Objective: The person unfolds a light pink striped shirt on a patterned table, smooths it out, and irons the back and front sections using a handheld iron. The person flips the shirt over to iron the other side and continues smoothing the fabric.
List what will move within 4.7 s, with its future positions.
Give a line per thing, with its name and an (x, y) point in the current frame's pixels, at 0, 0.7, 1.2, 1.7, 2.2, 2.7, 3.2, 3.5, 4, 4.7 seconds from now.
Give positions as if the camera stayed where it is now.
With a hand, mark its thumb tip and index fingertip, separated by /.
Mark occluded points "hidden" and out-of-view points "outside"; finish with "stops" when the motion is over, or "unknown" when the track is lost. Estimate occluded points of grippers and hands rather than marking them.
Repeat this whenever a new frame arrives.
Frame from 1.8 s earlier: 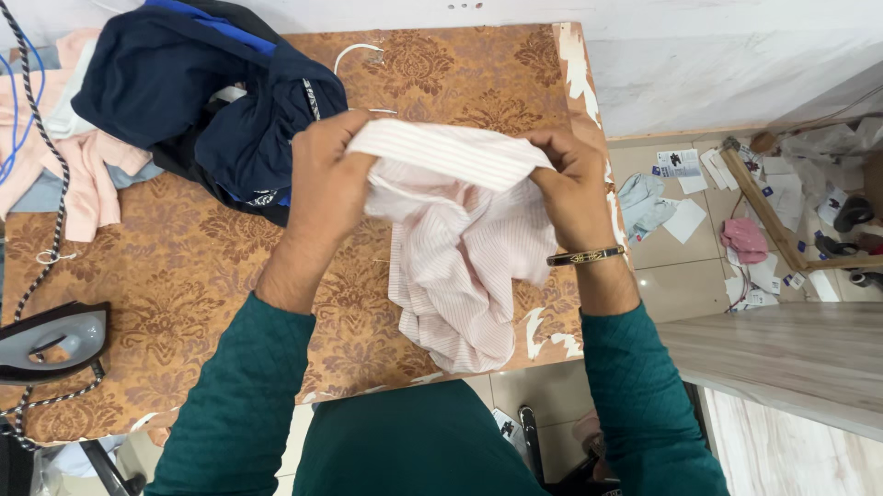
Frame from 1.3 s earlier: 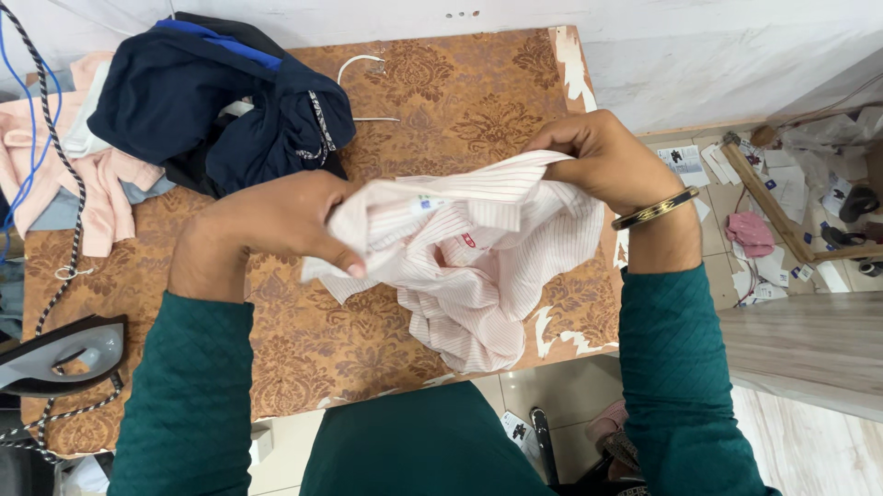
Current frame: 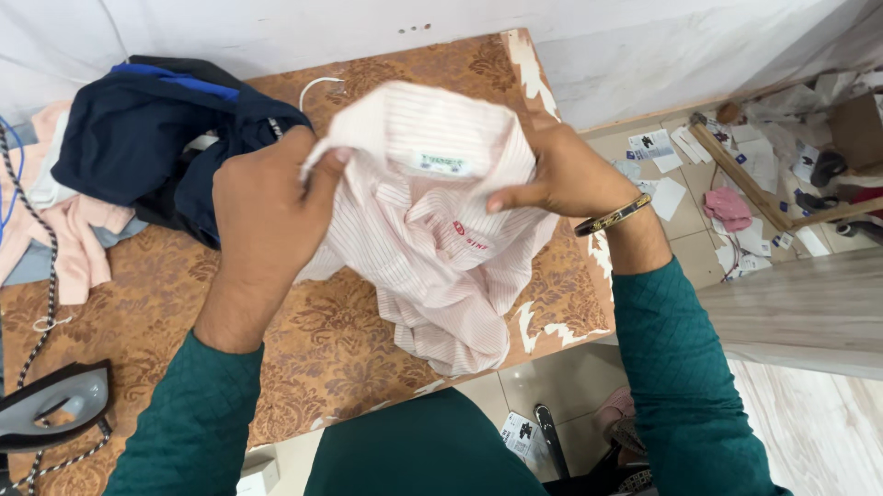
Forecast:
light pink striped shirt: (435, 227) (512, 238) (510, 223) (684, 175) (368, 239) (400, 252) (370, 246) (390, 263) (395, 254) (413, 272)
left hand: (343, 157)/(309, 174) (446, 179)/(445, 160) (463, 100)/(450, 105) (423, 36)/(411, 28) (164, 140)/(167, 111) (293, 394)/(294, 395) (289, 399)/(289, 393) (329, 432)/(316, 426) (277, 428)/(281, 418) (255, 385)/(238, 405)
right hand: (497, 206)/(494, 137) (661, 191)/(666, 182) (635, 155)/(643, 151) (854, 211)/outside (261, 383)/(256, 353) (327, 391)/(333, 361) (569, 287)/(570, 296) (576, 279)/(577, 286) (587, 299)/(587, 301) (597, 320)/(619, 303)

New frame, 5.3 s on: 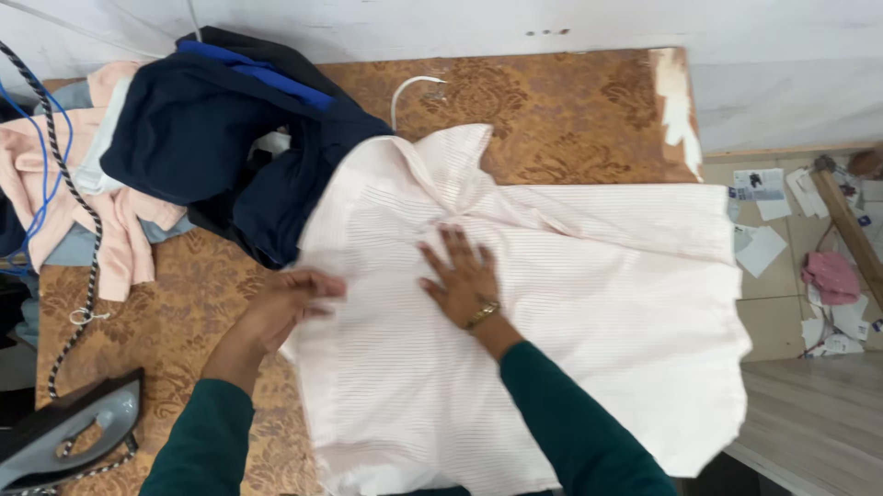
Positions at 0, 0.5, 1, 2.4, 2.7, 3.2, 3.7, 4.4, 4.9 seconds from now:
light pink striped shirt: (517, 324) (503, 280) (452, 244) (451, 272) (457, 268) (478, 240) (497, 236) (504, 241) (493, 254)
pile of navy and blue clothes: (235, 145) (208, 120) (170, 93) (214, 133) (214, 133) (214, 133) hidden hidden hidden
left hand: (319, 294)/(330, 287) (331, 231)/(351, 179) (232, 151)/(239, 111) (396, 423)/(378, 380) (394, 357)/(391, 322) (542, 150)/(544, 146) (604, 180)/(601, 167) (608, 183)/(607, 177) (626, 165)/(619, 159)
right hand: (417, 281)/(420, 242) (454, 262)/(465, 225) (372, 224)/(377, 187) (643, 378)/(713, 364) (658, 323)/(690, 299) (590, 295)/(616, 265) (583, 299)/(611, 270) (628, 321)/(665, 305) (638, 369)/(677, 362)

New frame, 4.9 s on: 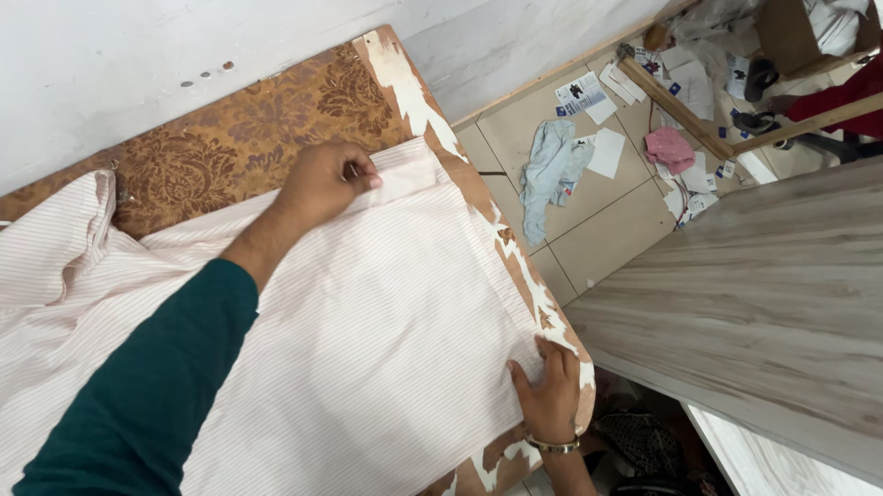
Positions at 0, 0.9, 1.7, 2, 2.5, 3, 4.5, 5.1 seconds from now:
light pink striped shirt: (290, 344) (301, 270) (304, 272) (311, 274) (314, 289) (287, 296) (332, 287) (326, 263)
left hand: (381, 184)/(373, 180) (316, 58)/(311, 40) (443, 178)/(441, 171) (485, 167)/(478, 143) (408, 202)/(416, 192) (380, 254)/(376, 254) (384, 120)/(368, 116) (404, 95)/(410, 72)
right hand: (509, 366)/(540, 341) (511, 387)/(551, 359) (472, 281)/(483, 251) (470, 282)/(482, 251) (470, 287)/(482, 250) (473, 210)/(446, 188) (507, 358)/(534, 332) (522, 360)/(536, 353)

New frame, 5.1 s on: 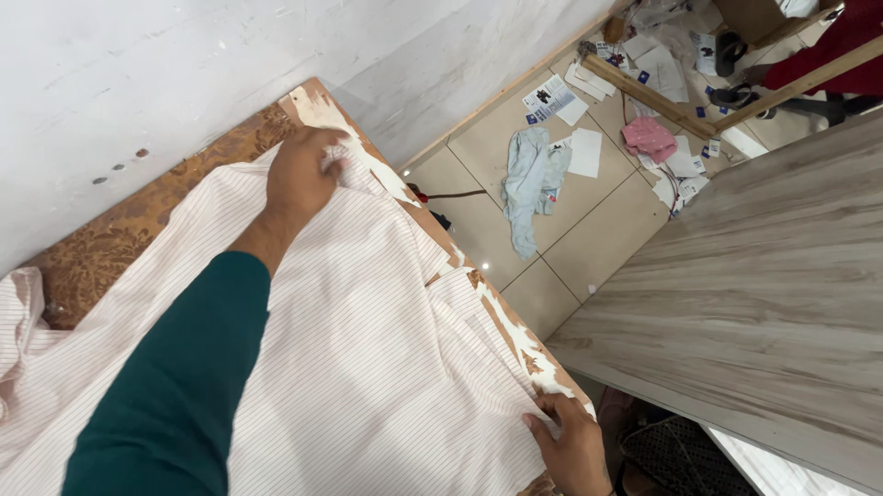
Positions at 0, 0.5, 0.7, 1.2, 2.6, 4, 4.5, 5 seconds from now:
light pink striped shirt: (290, 358) (273, 358) (271, 359) (285, 362) outside outside outside outside
left hand: (345, 161)/(347, 136) (333, 189)/(372, 190) (333, 196)/(353, 199) (318, 159)/(325, 152) outside outside outside outside
right hand: (528, 416)/(541, 406) (534, 439)/(532, 448) (539, 438)/(550, 417) (536, 444)/(546, 408) (438, 454)/(450, 395) outside outside outside

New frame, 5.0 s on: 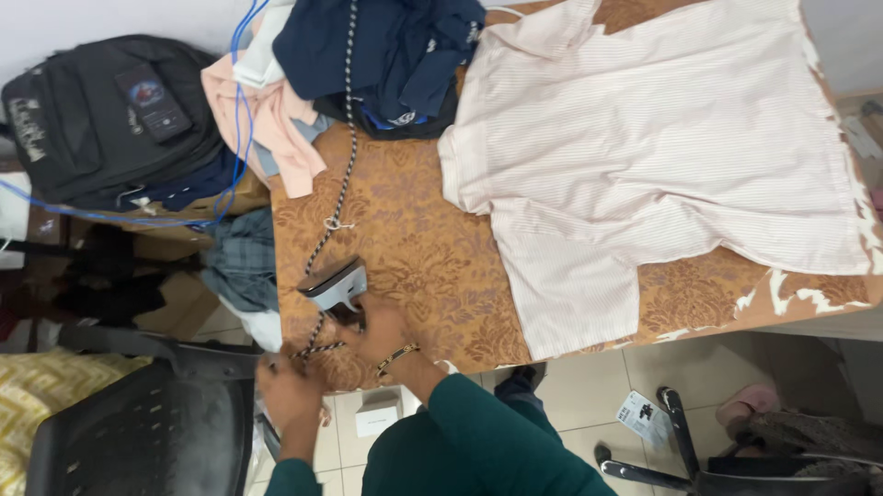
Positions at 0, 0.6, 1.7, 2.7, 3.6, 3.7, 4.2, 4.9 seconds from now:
light pink striped shirt: (648, 152) (648, 152) (641, 152) (636, 159) (663, 146) (659, 151) (657, 161) (666, 163)
grey and black corded iron: (338, 292) (492, 289) (555, 294) (538, 287) (593, 313) (613, 312) (611, 326) (608, 308)
left hand: (307, 360)/(280, 342) (322, 318)/(316, 311) (488, 277)/(488, 221) (467, 233)/(479, 205) (522, 257)/(516, 224) (542, 291)/(528, 247) (548, 344)/(509, 282) (544, 344)/(502, 283)
right hand: (334, 327)/(352, 303) (491, 291)/(491, 299) (539, 302)/(560, 270) (539, 307)/(513, 270) (587, 325)/(609, 293) (605, 322)/(631, 291) (595, 339)/(615, 301) (586, 309)/(600, 269)

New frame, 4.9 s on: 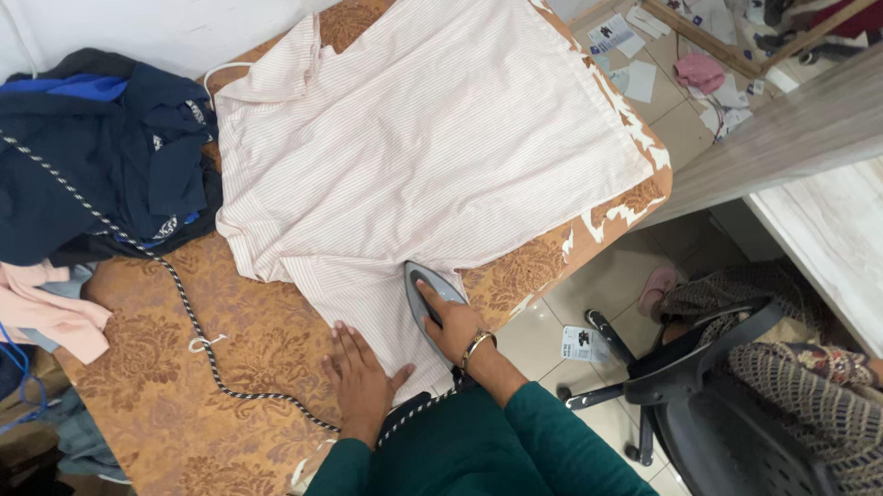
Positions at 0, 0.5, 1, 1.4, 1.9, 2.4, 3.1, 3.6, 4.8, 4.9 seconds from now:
light pink striped shirt: (421, 158) (406, 159) (433, 154) (434, 155) (445, 155) (471, 150) (460, 132) (453, 143) (466, 132) (466, 132)
grey and black corded iron: (436, 311) (448, 315) (552, 265) (483, 260) (506, 255) (555, 210) (535, 197) (515, 213) (564, 183) (566, 179)
left hand: (412, 363)/(347, 328) (408, 367)/(358, 320) (473, 326)/(453, 311) (464, 370)/(432, 347) (470, 362)/(435, 343) (407, 354)/(385, 357) (462, 309)/(410, 242) (458, 323)/(392, 263) (443, 308)/(373, 268) (467, 272)/(413, 235)
right hand: (423, 319)/(419, 277) (447, 312)/(457, 274) (547, 269)/(558, 232) (495, 284)/(470, 251) (504, 269)/(505, 234) (554, 221)/(557, 178) (525, 214)/(527, 170) (513, 236)/(507, 188) (558, 191)/(562, 150) (558, 189)/(561, 146)

